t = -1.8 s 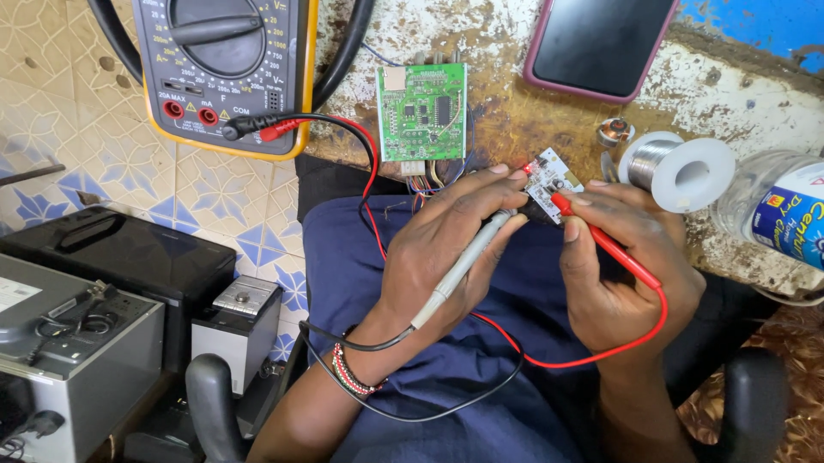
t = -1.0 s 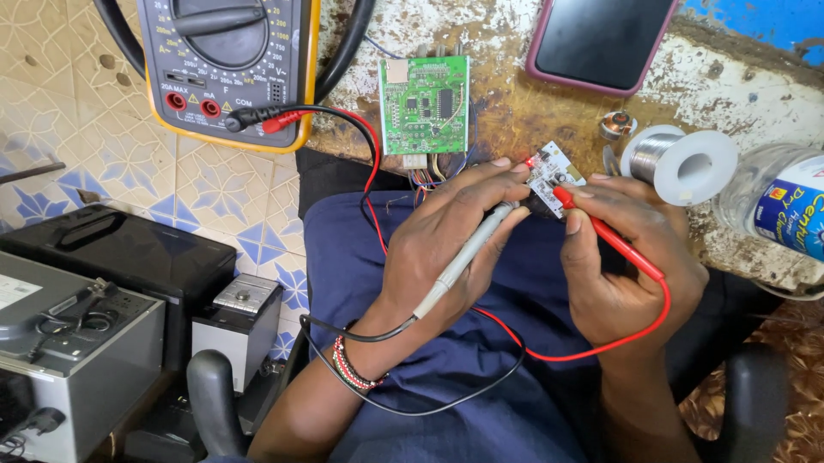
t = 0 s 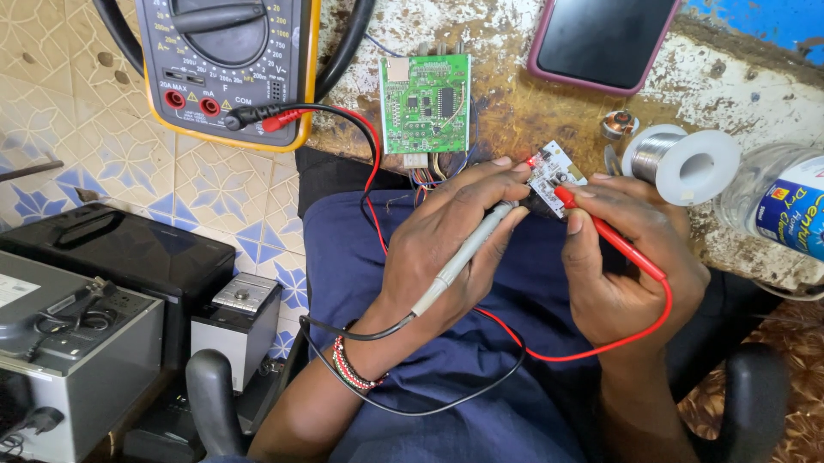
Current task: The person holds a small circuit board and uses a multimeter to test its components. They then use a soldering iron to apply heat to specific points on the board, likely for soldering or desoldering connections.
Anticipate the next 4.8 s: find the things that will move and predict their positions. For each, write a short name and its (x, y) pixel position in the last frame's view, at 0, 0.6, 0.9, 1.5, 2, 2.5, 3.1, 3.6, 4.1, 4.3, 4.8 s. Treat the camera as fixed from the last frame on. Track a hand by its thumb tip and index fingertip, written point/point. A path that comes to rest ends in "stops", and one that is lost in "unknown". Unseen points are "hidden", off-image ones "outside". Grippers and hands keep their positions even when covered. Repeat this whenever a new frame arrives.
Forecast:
small white circuit board: (554, 175) (554, 175) (554, 175) (554, 175) (554, 175) (554, 175) (554, 182) (546, 262) (521, 272) (515, 277) (497, 308)
red multimeter probe: (613, 235) (611, 237) (611, 234) (610, 235) (610, 243) (522, 384) (517, 417) stops
grey multimeter probe: (462, 258) (463, 259) (461, 258) (461, 259) (461, 257) (426, 337) (487, 372) (475, 409) stops
black USB cable: hidden hidden hidden hidden hidden (608, 240) (602, 252) (590, 341) (562, 351) (559, 367) hidden
left hand: (520, 214)/(524, 188) (520, 216)/(526, 190) (519, 213)/(524, 187) (518, 213)/(523, 187) (517, 213)/(523, 188) (498, 313)/(514, 291) (448, 448)/outside (526, 288)/(535, 246) (502, 277)/(510, 263) (496, 279)/(504, 267) (477, 329)/(486, 313)
right hand: (583, 205)/(574, 194) (582, 204)/(572, 195) (583, 203)/(572, 195) (581, 204)/(570, 195) (584, 212)/(577, 196) (525, 358)/(494, 326) (586, 230)/(609, 221) (576, 298)/(597, 296) (549, 300)/(566, 300) (541, 305)/(555, 306) (532, 376)/(527, 316)

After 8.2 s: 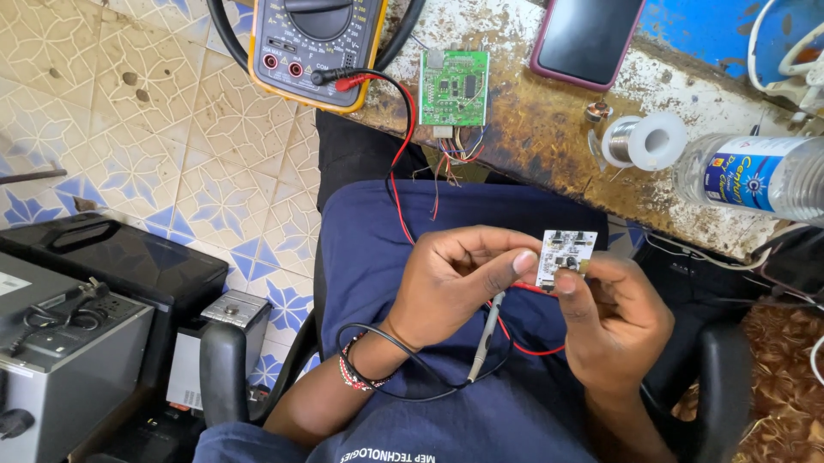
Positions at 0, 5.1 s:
small white circuit board: (565, 258) (560, 211)
left hand: (529, 255)/(543, 248) (534, 241)/(520, 219)

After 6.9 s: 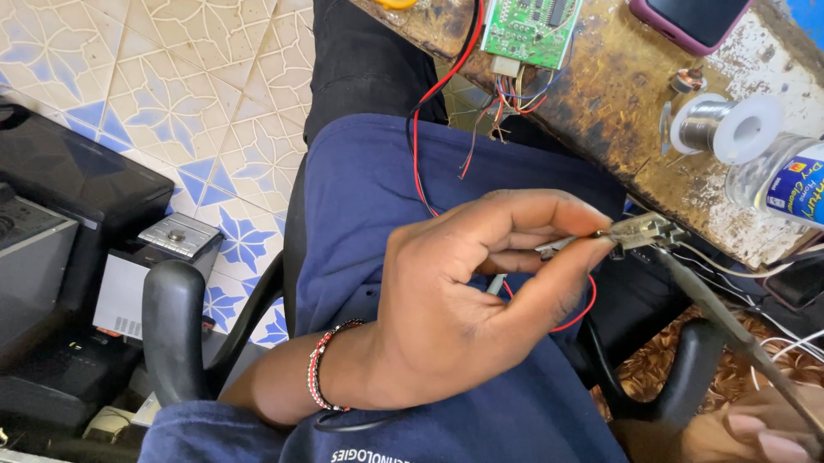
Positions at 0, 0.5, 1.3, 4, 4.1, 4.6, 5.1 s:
small white circuit board: (641, 233) (643, 294) (631, 304) (611, 266) (624, 277) (640, 302) (652, 302)
soldering iron: (775, 338) outside (773, 260) hidden (802, 296) (780, 257) (794, 262)
left hand: (597, 249)/(592, 221) (602, 296)/(602, 271) (603, 300)/(595, 286) (573, 267)/(556, 254) (586, 277)/(567, 262) (612, 299)/(598, 281) (608, 312)/(619, 274)

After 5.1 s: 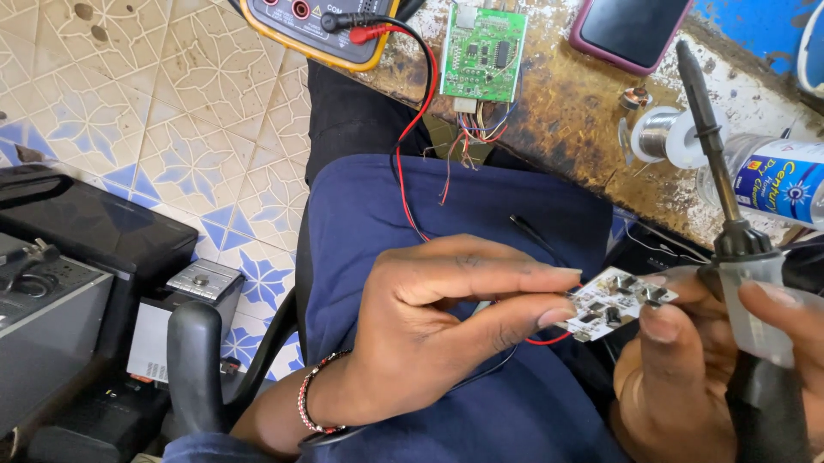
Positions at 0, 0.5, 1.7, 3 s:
small white circuit board: (614, 304) (617, 302) (598, 299) (590, 306)
soldering iron: (745, 257) (751, 254) (717, 248) (714, 254)
left hand: (561, 315)/(566, 280) (553, 316)/(553, 284) (569, 291)/(553, 266) (558, 302)/(543, 266)
right hand: (676, 304)/(757, 292) (681, 294)/(761, 290) (656, 297)/(727, 292) (647, 299)/(720, 304)

